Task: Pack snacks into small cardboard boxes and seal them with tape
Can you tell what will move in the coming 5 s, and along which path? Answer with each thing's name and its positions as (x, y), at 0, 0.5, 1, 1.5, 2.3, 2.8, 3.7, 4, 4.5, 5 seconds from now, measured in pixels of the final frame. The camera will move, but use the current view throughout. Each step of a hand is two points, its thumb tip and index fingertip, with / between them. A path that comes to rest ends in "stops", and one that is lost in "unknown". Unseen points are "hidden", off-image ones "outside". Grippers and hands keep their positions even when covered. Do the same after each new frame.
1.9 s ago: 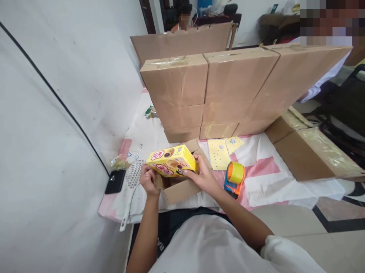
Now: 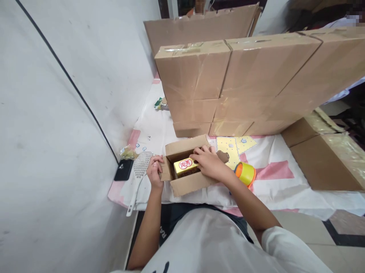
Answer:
small cardboard box: (188, 171) (189, 170) (194, 169) (192, 168) (199, 168) (195, 165) (191, 171) stops
orange and blue tape dispenser with yellow roll: (245, 175) (245, 175) (245, 175) (245, 175) (245, 175) (242, 183) (232, 210) (234, 224) (240, 193) (250, 180)
left hand: (155, 163)/(161, 172) (156, 162)/(162, 172) (168, 172)/(174, 169) (180, 196)/(177, 172) (183, 174)/(186, 161) (194, 175)/(198, 161) (231, 207)/(227, 180) (231, 221)/(233, 190) (240, 203)/(233, 205) (253, 196)/(244, 196)
right hand: (200, 162)/(191, 161) (198, 163)/(189, 160) (227, 161)/(219, 152) (214, 163)/(213, 143) (218, 158)/(209, 162) (253, 170)/(253, 171) (237, 206)/(233, 194) (234, 220)/(229, 205) (243, 190)/(241, 188) (253, 169)/(248, 169)

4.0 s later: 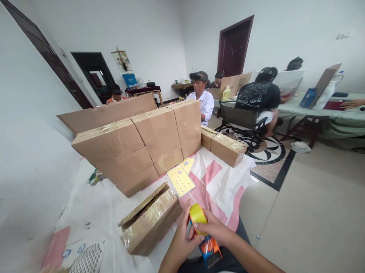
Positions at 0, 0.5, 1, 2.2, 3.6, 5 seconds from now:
orange and blue tape dispenser with yellow roll: (204, 234) (196, 201) (196, 186) (195, 193) (201, 188) hidden
left hand: (200, 233)/(190, 205) (199, 210)/(200, 218) (197, 196)/(199, 202) (201, 209)/(203, 213) (207, 206)/(208, 215) (205, 215)/(209, 226)
right hand: (192, 227)/(190, 220) (190, 197)/(191, 197) (190, 178)/(190, 180) (195, 182)/(189, 189) (206, 168)/(197, 176) unknown

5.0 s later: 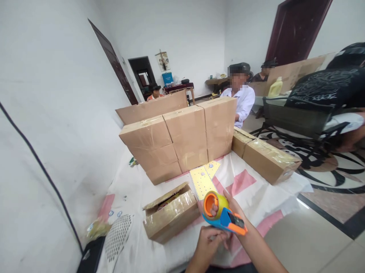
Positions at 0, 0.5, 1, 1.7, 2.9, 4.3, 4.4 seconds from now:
small cardboard box: (171, 212) (171, 212) (171, 212) (170, 212) (175, 205) (171, 213) (171, 212)
strip of clear tape: hidden (201, 229) (188, 207) (153, 202) (151, 211) hidden hidden
left hand: (226, 235)/(229, 248) (207, 228)/(199, 207) (190, 219)/(175, 198) (155, 218)/(148, 208) (156, 231)/(153, 223) (159, 244)/(158, 234) (160, 244)/(157, 235)

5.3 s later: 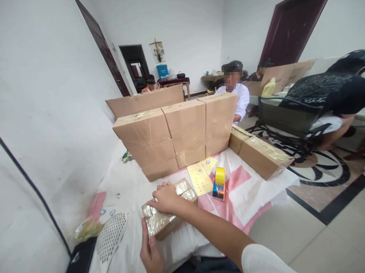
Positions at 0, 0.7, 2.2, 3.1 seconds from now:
right hand: (145, 204)/(155, 199) (164, 199)/(166, 192) (193, 169)/(193, 171) (195, 193)/(197, 195)

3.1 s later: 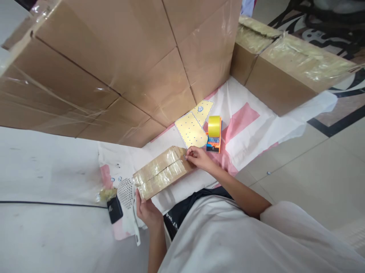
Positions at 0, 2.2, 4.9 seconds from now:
right hand: (183, 158)/(188, 157) (190, 166)/(184, 155) (189, 159)/(181, 152)

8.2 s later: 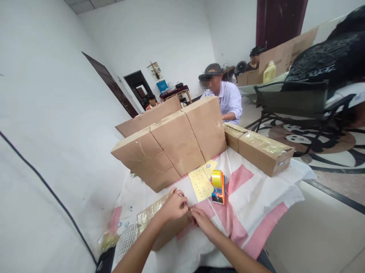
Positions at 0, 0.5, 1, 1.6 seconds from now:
right hand: (189, 208)/(193, 219) (182, 215)/(182, 222) (187, 207)/(191, 220) (187, 208)/(189, 220)

